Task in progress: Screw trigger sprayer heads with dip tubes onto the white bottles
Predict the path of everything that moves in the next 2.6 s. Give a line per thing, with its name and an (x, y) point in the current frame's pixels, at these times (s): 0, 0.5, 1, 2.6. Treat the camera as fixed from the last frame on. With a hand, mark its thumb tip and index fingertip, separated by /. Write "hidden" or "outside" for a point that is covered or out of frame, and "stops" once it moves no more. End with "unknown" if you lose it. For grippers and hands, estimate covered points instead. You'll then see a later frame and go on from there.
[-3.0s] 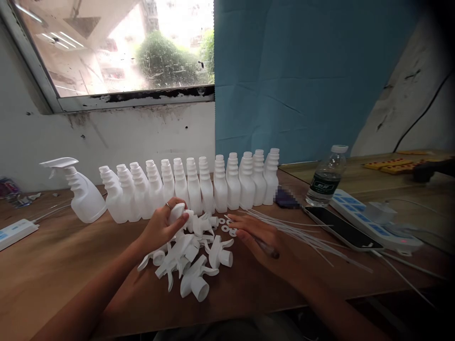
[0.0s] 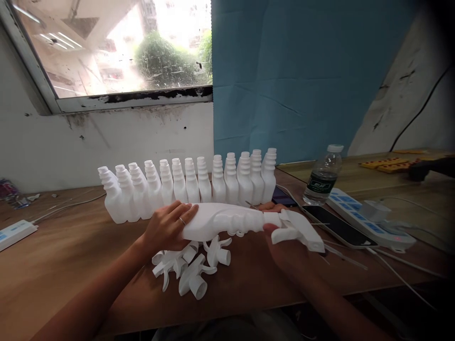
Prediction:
white trigger sprayer head: (295, 229) (296, 235) (292, 232) (290, 237)
right hand: (261, 222)/(269, 219) (268, 236)/(262, 206) (262, 237)/(263, 216) unknown

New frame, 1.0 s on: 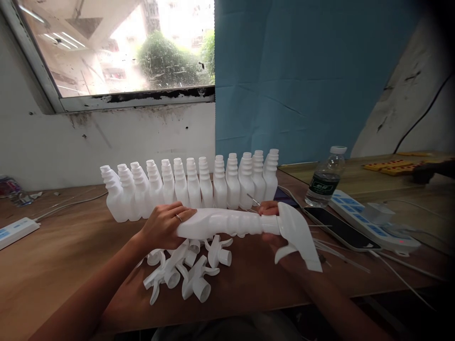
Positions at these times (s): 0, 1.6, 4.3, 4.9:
clear-handled screwdriver: (256, 203) hidden (282, 234) (287, 233)
white trigger sprayer head: (295, 233) (293, 238) (262, 208) (265, 205)

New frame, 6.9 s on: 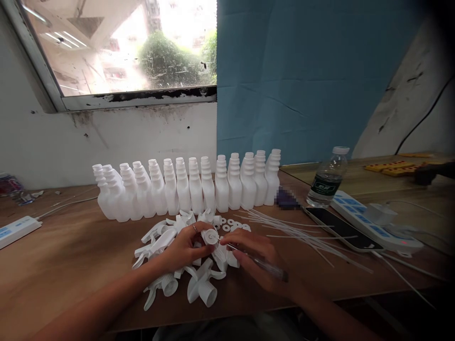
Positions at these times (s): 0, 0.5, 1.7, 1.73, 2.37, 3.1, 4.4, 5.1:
clear-handled screwdriver: (262, 264) (261, 267) (262, 254) (262, 254) (254, 268) (261, 250) (266, 265) (265, 255)
white trigger sprayer head: (208, 238) (207, 236) (208, 249) (208, 249) (204, 238) (209, 246) (206, 241) (208, 248)
left hand: (214, 247)/(215, 236) (208, 245)/(216, 232) (205, 260)/(220, 245) (205, 260)/(220, 245) (205, 250)/(216, 234) (206, 256)/(222, 241) (209, 253)/(217, 237) (208, 259)/(223, 245)
right hand: (236, 252)/(222, 243) (237, 253)/(232, 251) (234, 243)/(244, 259) (234, 242)/(244, 258) (232, 250)/(235, 262) (236, 238)/(243, 256) (238, 247)/(237, 256) (237, 241)/(243, 261)

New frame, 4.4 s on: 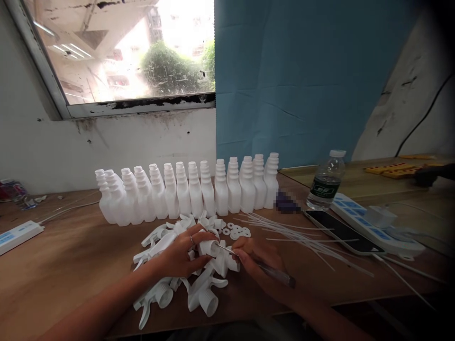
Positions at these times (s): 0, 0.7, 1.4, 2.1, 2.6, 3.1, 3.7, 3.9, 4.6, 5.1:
clear-handled screwdriver: (266, 269) (265, 259) (259, 271) (262, 246) (366, 217) (386, 218) (385, 220) (381, 220) (390, 221) (391, 222)
white trigger sprayer head: (206, 245) (208, 252) (207, 246) (198, 238) (206, 246) stops
left hand: (209, 257)/(217, 241) (208, 264)/(223, 249) (210, 257)/(216, 242) (202, 244)/(207, 228) (207, 255)/(212, 237) (208, 257)/(212, 240) stops
right hand: (238, 251)/(237, 261) (236, 245)/(243, 265) (233, 260)/(229, 261) (244, 239)/(231, 224) (341, 206)/(345, 215) (360, 211)/(363, 219) (361, 209)/(362, 220) (356, 209)/(358, 219) (365, 209)/(367, 224) (366, 209)/(369, 224)

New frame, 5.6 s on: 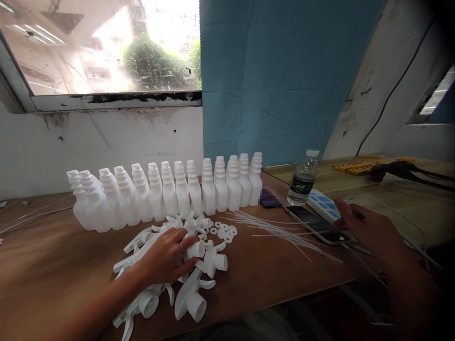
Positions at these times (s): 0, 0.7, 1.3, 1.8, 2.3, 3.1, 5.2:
clear-handled screwdriver: (355, 212) (350, 213) (351, 214) (347, 214) (358, 213) (300, 229) (290, 231)
right hand: (335, 203)/(337, 217) (328, 202)/(329, 216) (330, 203)/(333, 218) (322, 203)/(325, 218) (337, 204)/(343, 219) (280, 231)/(286, 224) (295, 231)/(288, 232)

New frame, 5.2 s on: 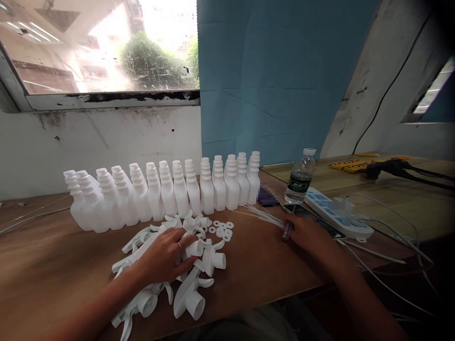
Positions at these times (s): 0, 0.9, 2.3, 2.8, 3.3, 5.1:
clear-handled screwdriver: (287, 229) (296, 217) (341, 214) (341, 213) (341, 213) hidden
right hand: (293, 229)/(286, 230) (296, 212)/(294, 212) (334, 218)/(335, 214) stops

